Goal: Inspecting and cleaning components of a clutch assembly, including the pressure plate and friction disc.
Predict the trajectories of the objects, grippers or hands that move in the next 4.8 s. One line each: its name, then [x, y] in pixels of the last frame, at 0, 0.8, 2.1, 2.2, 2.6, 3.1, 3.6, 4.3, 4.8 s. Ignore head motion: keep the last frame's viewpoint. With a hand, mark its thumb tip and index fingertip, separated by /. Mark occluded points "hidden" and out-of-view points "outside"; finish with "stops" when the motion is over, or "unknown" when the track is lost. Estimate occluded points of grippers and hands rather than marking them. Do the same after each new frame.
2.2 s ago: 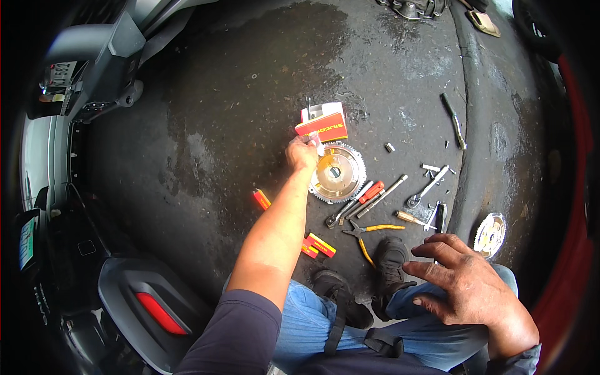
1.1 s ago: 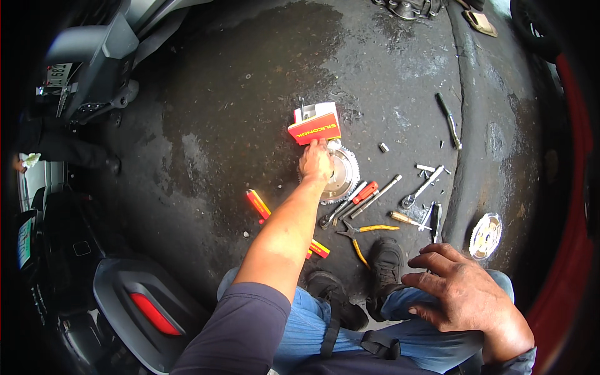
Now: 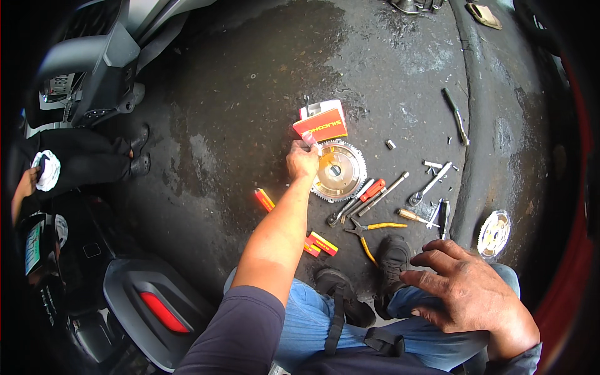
small red and yellow carton: hidden hidden [295, 228] [285, 204] [215, 224] [211, 229] [227, 205] [202, 191] [209, 181]
left hand: [316, 145]/[307, 146] [321, 147]/[309, 146] [287, 213]/[283, 219] [268, 194]/[268, 198] [196, 210]/[204, 215] [179, 212]/[197, 222] [225, 214]/[212, 219] [185, 210]/[201, 219] [218, 199]/[196, 194]

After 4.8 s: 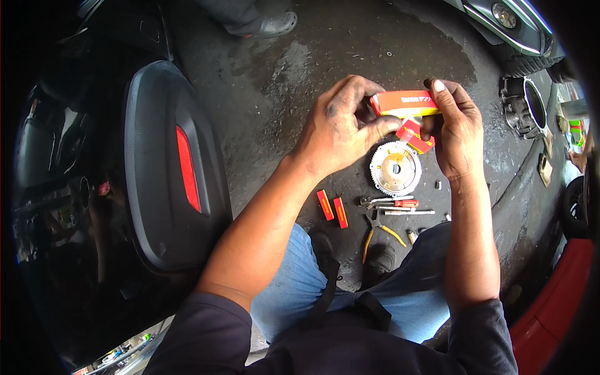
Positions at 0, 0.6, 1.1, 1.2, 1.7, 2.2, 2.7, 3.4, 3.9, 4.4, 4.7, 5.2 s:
small red and yellow carton: [406, 103] [408, 110] [399, 106] [396, 110] [167, 149] [296, 91] [313, 82] [357, 159] [326, 177] [296, 194] stops
clear plastic silicone oil tube: hidden hidden hidden hidden hidden hidden [374, 109] [305, 64] [367, 114] [375, 113] [374, 119] [357, 129]
left hand: [394, 118]/[380, 96] [388, 106]/[370, 104] [379, 88]/[370, 97] [384, 94]/[370, 99] [345, 85]/[371, 100] [373, 97]/[394, 105] [365, 93]/[384, 94] [276, 54]/[297, 51] [362, 117]/[358, 97] [379, 103]/[371, 105] [380, 121]/[365, 104] [360, 133]/[345, 128]
right hand: [436, 81]/[427, 95] [434, 88]/[424, 103] [437, 90]/[431, 86] [431, 94]/[430, 89] [419, 91]/[432, 56] [416, 97]/[428, 48] [432, 98]/[441, 52] [386, 150]/[388, 147] [386, 97]/[379, 127] [382, 81]/[386, 111] [385, 99]/[390, 109] [377, 132]/[376, 130]

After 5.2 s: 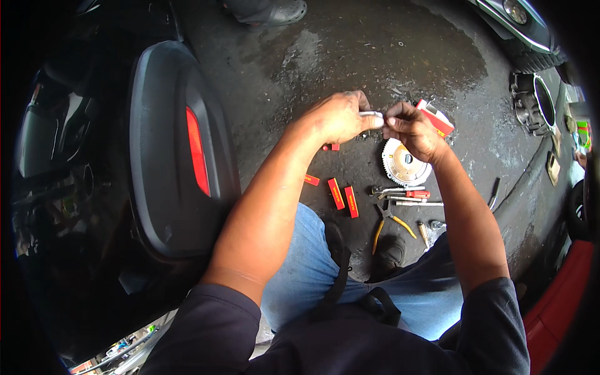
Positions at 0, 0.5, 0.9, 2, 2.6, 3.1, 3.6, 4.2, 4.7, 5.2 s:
clear plastic silicone oil tube: [371, 115] [357, 94] [352, 85] [327, 65] [358, 72] [332, 89] [311, 109] [308, 110] [387, 115] [433, 165]
yellow-handled cutting pliers: [388, 219] [388, 219] [386, 216] [442, 130] hidden [411, 107] [366, 119] [402, 103] [494, 141] [447, 176]
left hand: [375, 119]/[358, 114] [366, 97]/[349, 93] [364, 87]/[346, 86] [334, 64]/[326, 63] [366, 73]/[372, 70] [341, 92]/[336, 85] [321, 110]/[317, 105] [315, 99]/[315, 105] [387, 110]/[391, 116] [430, 159]/[435, 161]
right hand: [391, 119]/[390, 117] [376, 209]/[389, 204] [377, 230]/[394, 224] [437, 180]/[438, 162] [545, 217]/[547, 189] [396, 146]/[390, 135] [362, 149]/[357, 142] [374, 137]/[371, 132] [453, 171]/[447, 162] [435, 211]/[436, 202]

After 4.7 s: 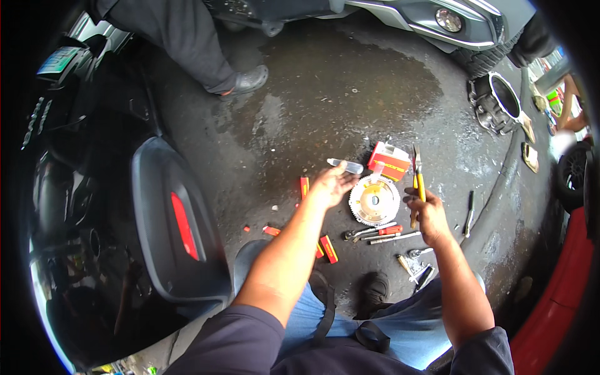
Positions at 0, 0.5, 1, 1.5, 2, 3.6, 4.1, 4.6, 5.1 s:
clear plastic silicone oil tube: [346, 166] [401, 199] [395, 196] [394, 194] [396, 197] [384, 200] [361, 193] [356, 192] [359, 197]
yellow-handled cutting pliers: [419, 176] [415, 219] [407, 214] [410, 212] [411, 213] [400, 214] [368, 220] [362, 219] [363, 219]
left hand: [344, 162]/[351, 165] [397, 195]/[403, 195] [391, 194]/[398, 193] [393, 190]/[402, 189] [395, 192]/[405, 192] [385, 191]/[385, 201] [365, 190]/[361, 204] [363, 189]/[358, 198] [362, 187]/[356, 197]
right hand: [413, 203]/[407, 196] [408, 242]/[409, 233] [404, 238]/[406, 227] [408, 232]/[420, 218] [409, 233]/[420, 218] [402, 234]/[408, 226] [377, 236]/[383, 228] [362, 240]/[369, 230] [356, 237]/[357, 235]

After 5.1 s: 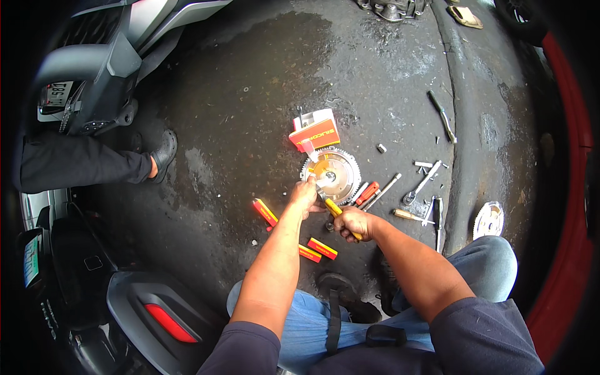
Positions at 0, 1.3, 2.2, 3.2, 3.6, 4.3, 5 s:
left hand: [314, 173]/[318, 183] [316, 169]/[323, 182] [320, 164]/[325, 176] [322, 168]/[322, 176] [323, 173]/[324, 184] [323, 168]/[324, 183] [323, 165]/[321, 183]
right hand: [336, 227]/[336, 224] [353, 218]/[354, 196] [344, 228]/[342, 205] [340, 217]/[342, 197] [343, 211]/[344, 206] [335, 212]/[335, 215] [325, 212]/[331, 221]

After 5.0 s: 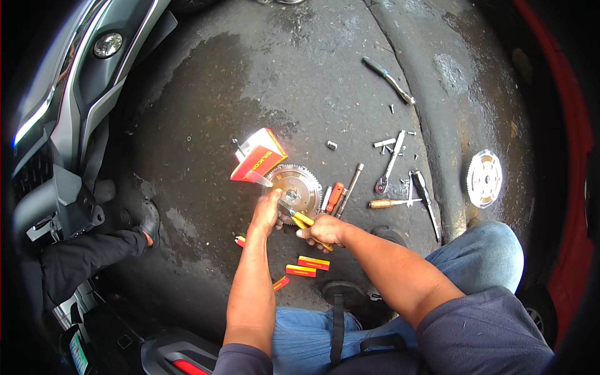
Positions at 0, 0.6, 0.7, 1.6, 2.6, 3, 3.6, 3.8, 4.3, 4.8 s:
clear plastic silicone oil tube: [284, 194] [283, 194] [284, 194] [285, 198] [290, 193] [288, 194] [276, 170] [277, 170] [275, 165] [278, 160]
yellow-handled cutting pliers: [298, 217] [296, 217] [297, 218] [305, 227] [337, 268] stops
left hand: [279, 187]/[286, 203] [278, 185]/[284, 201] [277, 186]/[284, 201] [286, 199]/[288, 206] [290, 195]/[282, 196] [283, 186]/[286, 188] [276, 206]/[276, 209] [275, 208]/[275, 211] [274, 208]/[279, 213] [279, 206]/[284, 209]
right hand: [297, 232]/[307, 237] [293, 238]/[305, 240] [294, 237]/[305, 239] [312, 240]/[324, 226] [303, 230]/[297, 214] [295, 198]/[287, 192] [274, 165]/[274, 159] [274, 163]/[273, 157] [273, 156]/[270, 151] [278, 151]/[274, 144]

